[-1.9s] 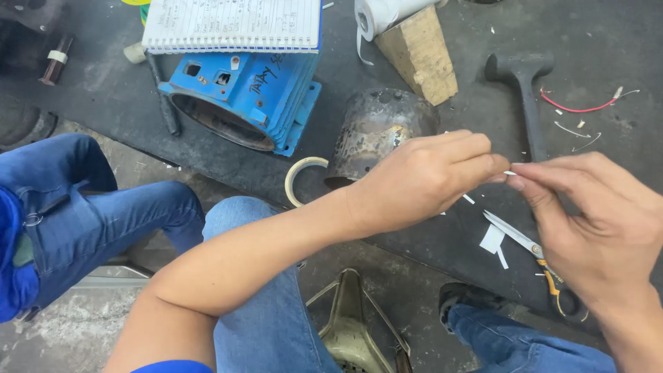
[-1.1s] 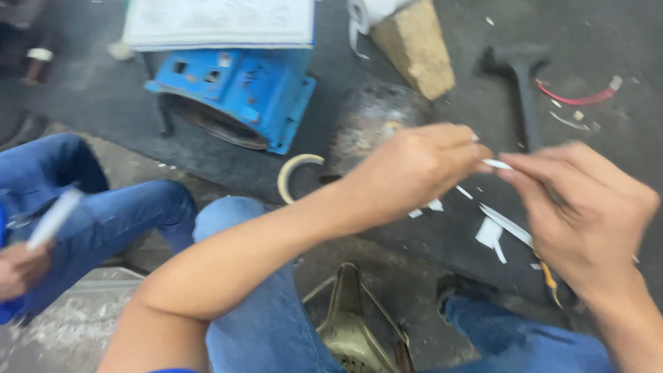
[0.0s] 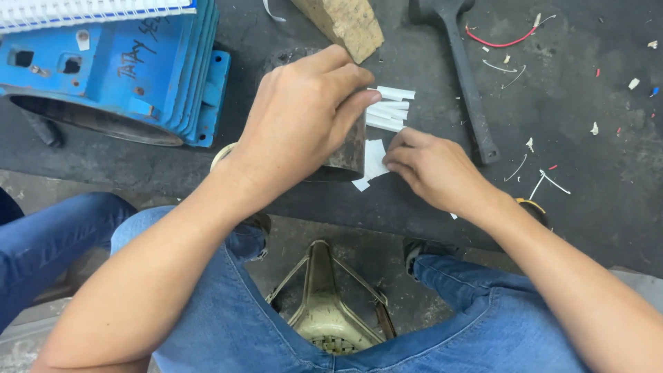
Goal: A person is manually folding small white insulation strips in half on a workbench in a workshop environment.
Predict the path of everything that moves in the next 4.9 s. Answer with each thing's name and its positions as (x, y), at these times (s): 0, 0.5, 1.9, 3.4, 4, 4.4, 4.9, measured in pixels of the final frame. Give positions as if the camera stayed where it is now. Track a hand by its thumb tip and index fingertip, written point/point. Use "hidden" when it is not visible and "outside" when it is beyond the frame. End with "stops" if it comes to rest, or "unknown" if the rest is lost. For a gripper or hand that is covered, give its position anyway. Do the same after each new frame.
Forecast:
white insulation strip: (376, 157) (423, 117) (423, 118) (437, 119) (434, 126) (439, 125) (433, 113)
left hand: (376, 94)/(368, 81) (423, 119)/(420, 119) (419, 122)/(422, 116) (417, 127)/(415, 123) (414, 133)/(412, 133) (421, 136)/(412, 143) (422, 124)/(423, 131)
right hand: (392, 166)/(386, 164) (435, 95)/(428, 88) (436, 125)/(433, 114) (447, 123)/(443, 113) (453, 127)/(448, 117) (449, 124)/(447, 121) (446, 108)/(449, 106)

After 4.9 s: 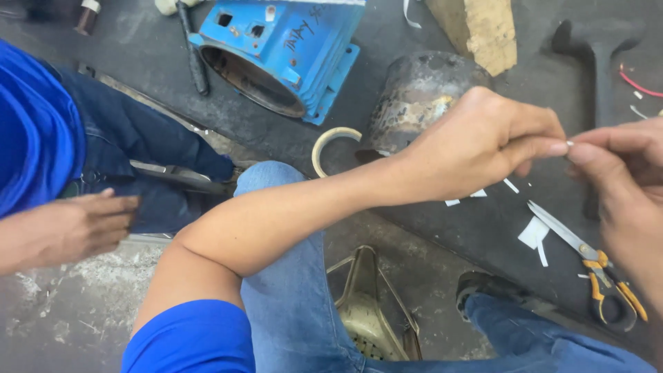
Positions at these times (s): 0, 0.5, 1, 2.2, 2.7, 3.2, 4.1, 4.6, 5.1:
white insulation strip: (569, 144) (621, 106) (628, 100) (575, 107) (581, 126) (570, 99) (553, 129) (570, 128) (577, 138)
left hand: (567, 148)/(559, 157) (595, 111)/(602, 122) (611, 109)/(595, 134) (571, 113)/(571, 104) (564, 128)/(579, 107) (542, 103)/(558, 76) (538, 137)/(550, 121) (566, 139)/(571, 114) (565, 143)/(571, 131)
right hand: (579, 144)/(583, 144) (607, 117)/(614, 105) (625, 99)/(612, 123) (555, 112)/(556, 123) (556, 129)/(576, 115) (561, 127)/(608, 82) (547, 129)/(558, 124) (569, 119)/(581, 123) (570, 134)/(571, 132)

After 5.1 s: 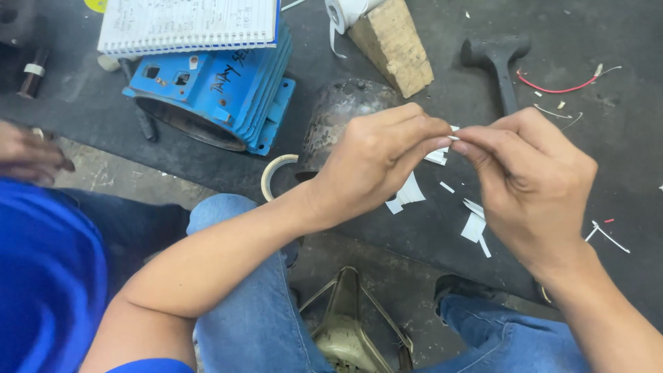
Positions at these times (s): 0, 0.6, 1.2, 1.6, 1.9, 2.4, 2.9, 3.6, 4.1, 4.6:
white insulation strip: (454, 138) (453, 145) (465, 145) (447, 157) (445, 135) (434, 121) stops
white insulation strip: hidden hidden hidden hidden hidden hidden hidden (433, 172) (459, 140) (463, 133)
left hand: (446, 143)/(451, 132) (441, 154)/(454, 130) (433, 148)/(441, 128) (435, 153)/(441, 147) (425, 151)/(420, 121) (404, 116)/(399, 104) (408, 118)/(403, 112) (430, 123)/(425, 118) (459, 142)/(448, 133) (445, 116)/(451, 129)
right hand: (459, 135)/(460, 132) (455, 143)/(462, 136) (465, 143)/(475, 137) (446, 152)/(452, 149) (454, 139)/(457, 132) (454, 157)/(460, 143) (427, 211)/(419, 179) (443, 182)/(445, 182) (464, 128)/(475, 119) (449, 145)/(462, 121)

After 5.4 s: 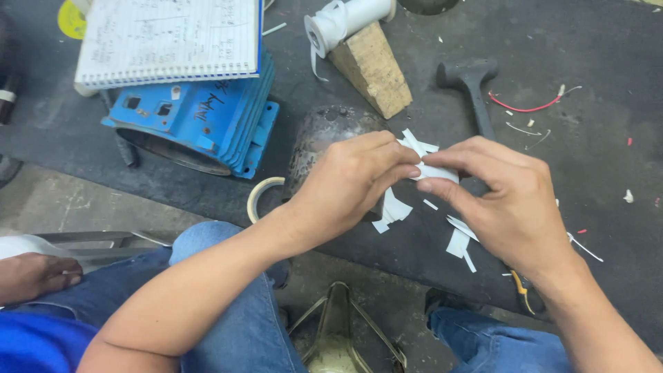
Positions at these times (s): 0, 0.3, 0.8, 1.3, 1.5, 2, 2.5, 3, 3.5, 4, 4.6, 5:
white insulation strip: (436, 173) (426, 174) (422, 177) (417, 174) (418, 175) (421, 177) (424, 182) (432, 185) (440, 187) (426, 183) (457, 149) (440, 171)
left hand: (415, 169)/(415, 165) (418, 169)/(420, 169) (414, 179)/(412, 177) (415, 181)/(416, 174) (417, 177)/(415, 177) (418, 178)/(423, 176) (418, 179)/(416, 185) (430, 189)/(429, 188) (421, 184)/(418, 188) (421, 181)/(411, 189) (434, 168)/(444, 165) (432, 170)/(431, 153)
right hand: (419, 184)/(426, 162) (424, 179)/(428, 173) (428, 188)/(428, 182) (422, 179)/(419, 171) (421, 177)/(421, 176) (436, 188)/(430, 177) (426, 187)/(427, 190) (442, 184)/(445, 189) (427, 191)/(432, 191) (434, 182)/(432, 190) (454, 152)/(456, 151) (442, 169)/(433, 168)

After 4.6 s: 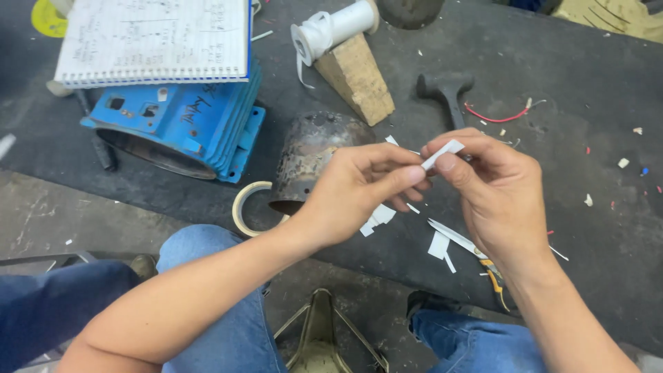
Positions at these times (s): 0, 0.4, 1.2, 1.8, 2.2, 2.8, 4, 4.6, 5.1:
white insulation strip: (441, 155) (427, 176) (425, 180) (429, 189) (423, 188) (404, 190) (411, 183) (405, 192) (405, 188)
left hand: (421, 173)/(429, 170) (419, 175)/(419, 159) (407, 191)/(405, 179) (412, 195)/(411, 181) (401, 190)/(407, 176) (397, 193)/(397, 191) (395, 188)/(398, 171) (400, 199)/(404, 184) (399, 191)/(400, 180)
right hand: (439, 158)/(440, 158) (428, 174)/(419, 174) (420, 185)/(417, 174) (420, 200)/(417, 181) (414, 193)/(420, 173) (407, 192)/(406, 185) (420, 187)/(424, 176) (411, 193)/(411, 189) (410, 190)/(409, 181)

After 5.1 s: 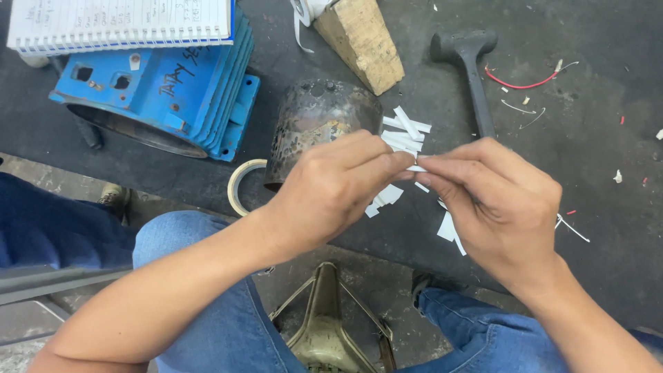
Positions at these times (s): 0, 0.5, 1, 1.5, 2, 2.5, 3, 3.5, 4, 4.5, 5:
white insulation strip: (416, 168) (431, 155) (398, 140) hidden hidden hidden hidden hidden hidden hidden hidden
white insulation strip: hidden hidden hidden (387, 193) (386, 185) (425, 160) (434, 142) (430, 143) (410, 128) (413, 144) (419, 155)
left hand: (409, 172)/(411, 158) (414, 160)/(412, 152) (376, 119)/(373, 99) (368, 118)/(365, 114) (399, 128)/(394, 121) (412, 141)/(409, 130) (427, 147)/(428, 142) (417, 153)/(430, 162) (402, 132)/(409, 122) (408, 148)/(408, 137) (412, 157)/(412, 154)
right hand: (421, 170)/(421, 160) (436, 156)/(440, 147) (411, 143)/(418, 118) (393, 207)/(381, 182) (392, 200)/(388, 196) (443, 148)/(437, 142) (443, 150)/(459, 114) (444, 155)/(444, 129) (408, 125)/(419, 122) (416, 143)/(424, 149) (417, 153)/(427, 160)

